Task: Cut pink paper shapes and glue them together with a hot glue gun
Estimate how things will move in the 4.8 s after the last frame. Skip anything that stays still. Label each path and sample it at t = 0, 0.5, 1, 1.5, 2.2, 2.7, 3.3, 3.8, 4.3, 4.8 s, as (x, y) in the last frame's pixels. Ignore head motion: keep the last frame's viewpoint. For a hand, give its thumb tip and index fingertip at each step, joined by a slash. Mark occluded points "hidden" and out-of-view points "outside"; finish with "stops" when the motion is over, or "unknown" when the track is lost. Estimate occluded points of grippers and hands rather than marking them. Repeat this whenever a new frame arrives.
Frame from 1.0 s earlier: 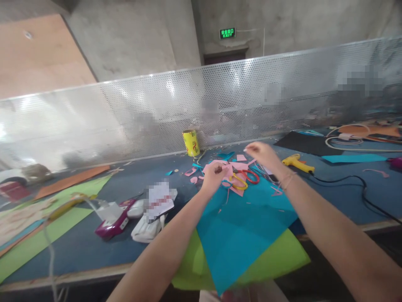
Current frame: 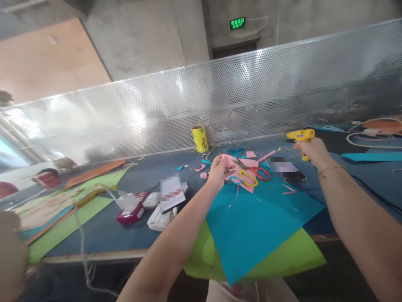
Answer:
yellow hot glue gun: (302, 136) (257, 151) (254, 154) (254, 155) (254, 153) (253, 153) (253, 155) (253, 155) (252, 156) (250, 163)
right hand: (295, 144)/(294, 146) (253, 157)/(254, 159) (248, 161)/(256, 169) (247, 161)/(255, 169) (248, 159)/(257, 166) (247, 160)/(255, 166) (248, 161)/(256, 169) (248, 162)/(256, 168) (246, 164)/(253, 169) (248, 171)/(247, 170)

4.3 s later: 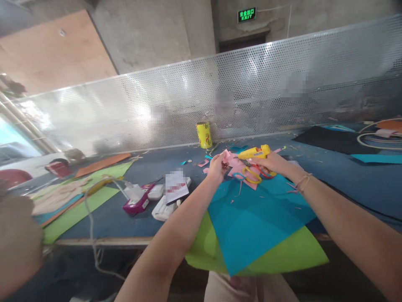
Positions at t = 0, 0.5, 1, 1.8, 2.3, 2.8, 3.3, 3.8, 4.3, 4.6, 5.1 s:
yellow hot glue gun: (256, 153) (254, 160) (250, 167) (252, 170) stops
small pink paper piece: (227, 156) (230, 155) (233, 156) (235, 158) (236, 158) (237, 157) (239, 160) stops
left hand: (227, 150)/(224, 157) (232, 152)/(229, 154) (235, 155)/(232, 155) (239, 157)/(235, 156) (240, 158)/(237, 156) (241, 158)/(237, 157) (244, 162)/(240, 157) (245, 162)/(237, 156) (245, 162)/(237, 156) (241, 162)/(239, 157) (238, 163)/(242, 164)
right hand: (250, 161)/(256, 167) (251, 168)/(251, 167) (249, 163)/(244, 159) (240, 163)/(239, 159) (241, 161)/(241, 157) (241, 161)/(240, 157) (244, 160)/(242, 156) (243, 161)/(245, 161) (243, 160)/(245, 160) (244, 160)/(246, 158) (249, 154)/(250, 161)

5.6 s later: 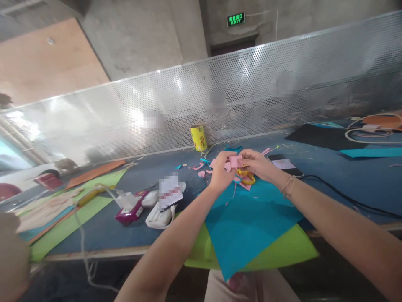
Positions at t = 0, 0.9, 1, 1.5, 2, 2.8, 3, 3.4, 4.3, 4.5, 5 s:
small pink paper piece: (236, 161) (233, 163) (232, 163) (231, 164) (233, 164) (238, 158) (244, 155) (237, 165) (236, 167) (237, 165) (240, 159)
curved blue paper strip: (237, 176) (237, 176) (237, 176) (237, 176) (237, 176) (236, 177) (236, 178) (233, 175) (230, 170) (228, 167) (230, 160)
left hand: (235, 167)/(238, 157) (227, 163)/(232, 157) (226, 163)/(231, 157) (229, 163)/(231, 159) (229, 165)/(231, 154) (236, 172)/(237, 152) (239, 184)/(242, 174) (237, 180)/(239, 178) (231, 174)/(232, 175) (228, 171)/(231, 171) (231, 163)/(226, 163)
right hand: (238, 163)/(239, 160) (233, 165)/(237, 164) (232, 166)/(235, 164) (232, 166)/(234, 164) (236, 164)/(238, 165) (240, 157)/(243, 159) (245, 155)/(248, 154) (240, 168)/(240, 163) (234, 170)/(237, 167) (239, 167)/(237, 160) (244, 159)/(245, 154)

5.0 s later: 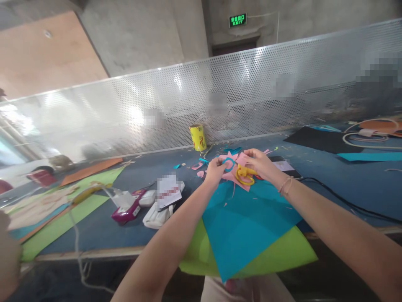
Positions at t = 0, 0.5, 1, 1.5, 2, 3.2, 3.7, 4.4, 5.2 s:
yellow hot glue gun: (245, 171) (245, 171) (245, 171) (245, 171) (245, 168) (251, 155) (246, 161) (249, 160) (250, 159)
red and yellow scissors: (247, 179) (247, 179) (247, 179) (247, 179) (247, 179) (247, 179) (247, 179) (247, 179) (243, 168)
small pink paper piece: (240, 159) (238, 160) (237, 160) (222, 159) (218, 163) (216, 163) (217, 164) (222, 165) (226, 171)
left hand: (231, 164)/(226, 164) (233, 164)/(228, 164) (234, 164)/(229, 166) (227, 165)/(223, 166) (228, 171)/(223, 171) (227, 170)/(224, 167) (220, 164)/(219, 166) (225, 165)/(222, 171) (221, 173)/(224, 173)
right hand: (243, 160)/(244, 155) (239, 163)/(238, 157) (236, 164)/(236, 161) (250, 168)/(255, 168) (243, 177)/(245, 172) (251, 163)/(251, 157) (246, 169)/(248, 154) (254, 162)/(254, 156) unknown

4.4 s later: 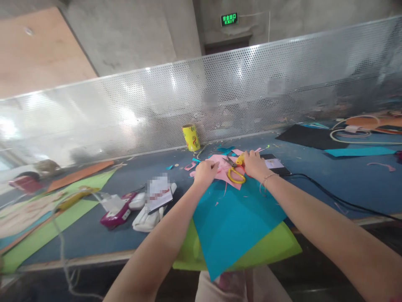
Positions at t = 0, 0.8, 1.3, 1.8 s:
red and yellow scissors: (236, 172) (232, 166) (229, 162) (230, 158)
small pink paper piece: (214, 165) (218, 171) (220, 171) (218, 164)
left hand: (217, 165)/(214, 171) (214, 173)/(216, 173) (220, 175)/(222, 168) (218, 166)/(218, 168)

